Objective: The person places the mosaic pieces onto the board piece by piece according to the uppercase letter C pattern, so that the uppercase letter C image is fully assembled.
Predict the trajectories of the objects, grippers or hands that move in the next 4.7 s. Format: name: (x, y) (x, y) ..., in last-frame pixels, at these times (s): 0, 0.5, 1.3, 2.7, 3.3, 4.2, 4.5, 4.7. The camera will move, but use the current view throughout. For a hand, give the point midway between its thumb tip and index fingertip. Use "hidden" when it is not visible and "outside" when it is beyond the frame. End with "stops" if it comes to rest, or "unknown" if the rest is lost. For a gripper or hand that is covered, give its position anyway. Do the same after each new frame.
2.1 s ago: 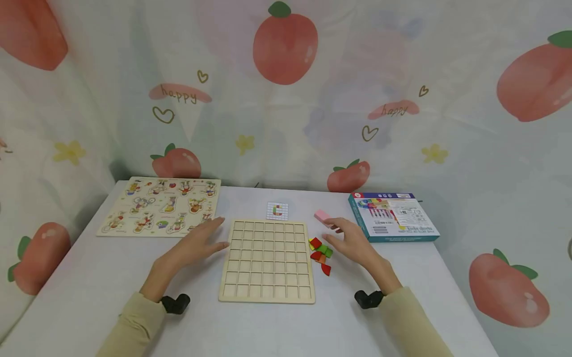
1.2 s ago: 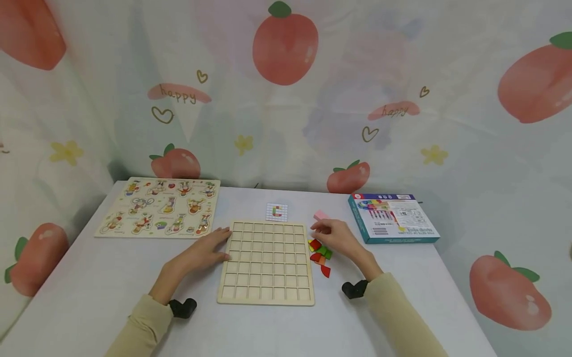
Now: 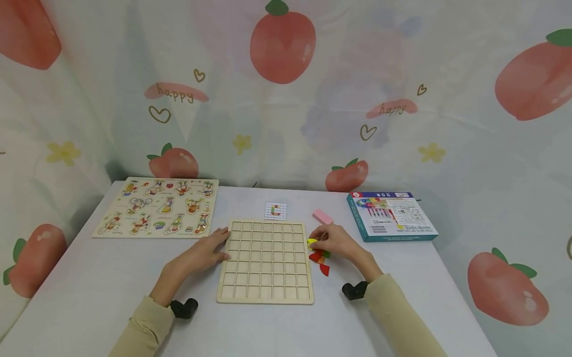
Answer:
yellow quarter-circle mosaic piece: (312, 241) (313, 239) (313, 237) (297, 235) (286, 231) (280, 233) stops
right hand: (320, 242) (322, 239) (322, 236) (306, 230) (295, 228) (289, 231) stops

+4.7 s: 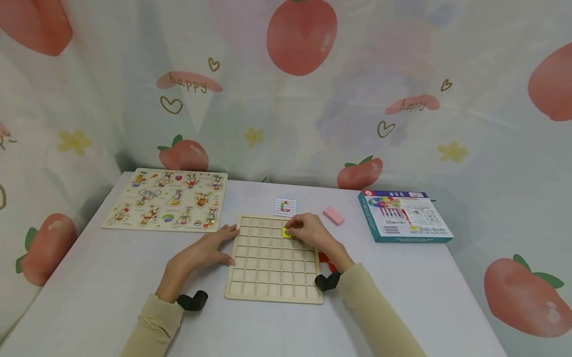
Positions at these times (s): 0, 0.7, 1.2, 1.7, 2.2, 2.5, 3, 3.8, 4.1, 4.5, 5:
red square mosaic piece: (327, 250) (327, 250) (327, 250) (327, 250) (327, 250) (327, 250) (326, 249) (324, 246) (323, 244) (319, 241) (307, 234)
right hand: (295, 231) (295, 231) (305, 229) (321, 234) (332, 240) (335, 243) (334, 246) (331, 246) (331, 243) (327, 238) (316, 234)

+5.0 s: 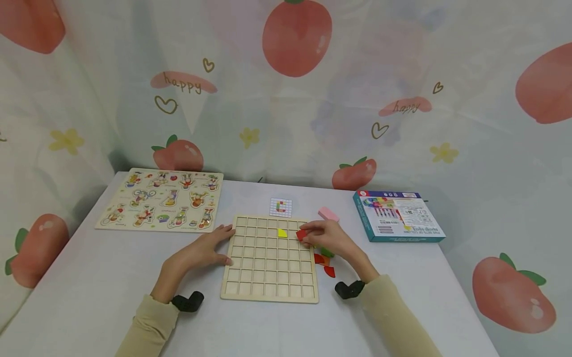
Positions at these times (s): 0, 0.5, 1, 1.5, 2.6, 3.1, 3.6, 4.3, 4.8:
red square mosaic piece: (302, 234) (290, 230) (280, 229) (272, 231) stops
right hand: (311, 234) (300, 230) (290, 229) (282, 230) (287, 231) (304, 234) (322, 237) stops

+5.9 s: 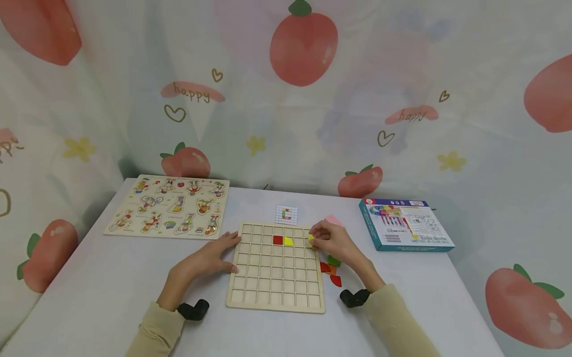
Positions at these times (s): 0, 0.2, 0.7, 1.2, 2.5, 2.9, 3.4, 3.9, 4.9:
yellow quarter-circle mosaic piece: (311, 238) (305, 236) (290, 235) (283, 237) (267, 240) stops
right hand: (320, 237) (314, 235) (300, 236) (291, 235) (276, 235) (277, 236) (288, 234) (310, 236) (339, 256)

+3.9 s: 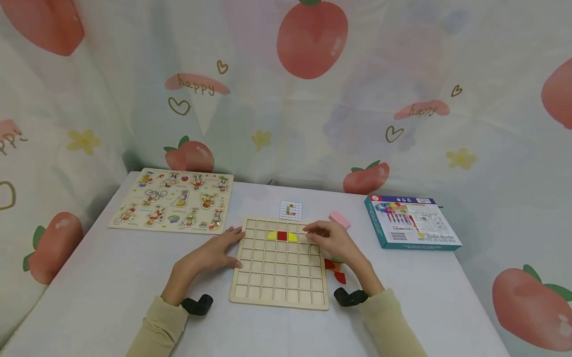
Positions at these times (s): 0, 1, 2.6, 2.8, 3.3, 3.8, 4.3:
green square mosaic piece: hidden (336, 256) (308, 240) (302, 240) (288, 240) (276, 241) (269, 242)
right hand: (315, 233) (344, 253) (318, 239) (313, 239) (299, 240) (287, 241) (280, 243)

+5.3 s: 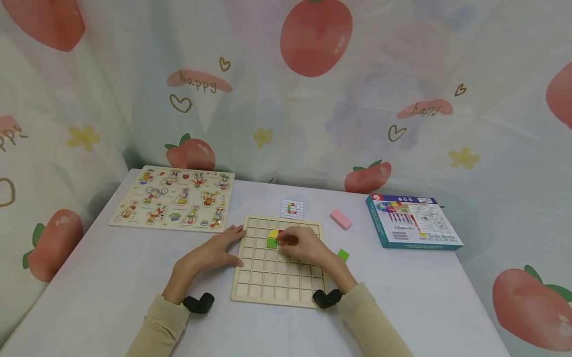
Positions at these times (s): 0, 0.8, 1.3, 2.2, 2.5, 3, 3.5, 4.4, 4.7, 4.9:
green square mosaic piece: (343, 256) hidden hidden (343, 253) (342, 254) (333, 249) (314, 245) (287, 248) (281, 250) (276, 251)
right hand: (289, 245) (321, 249) (341, 252) (350, 252) (350, 252) (343, 245) (326, 243) (300, 248) (292, 250) (287, 251)

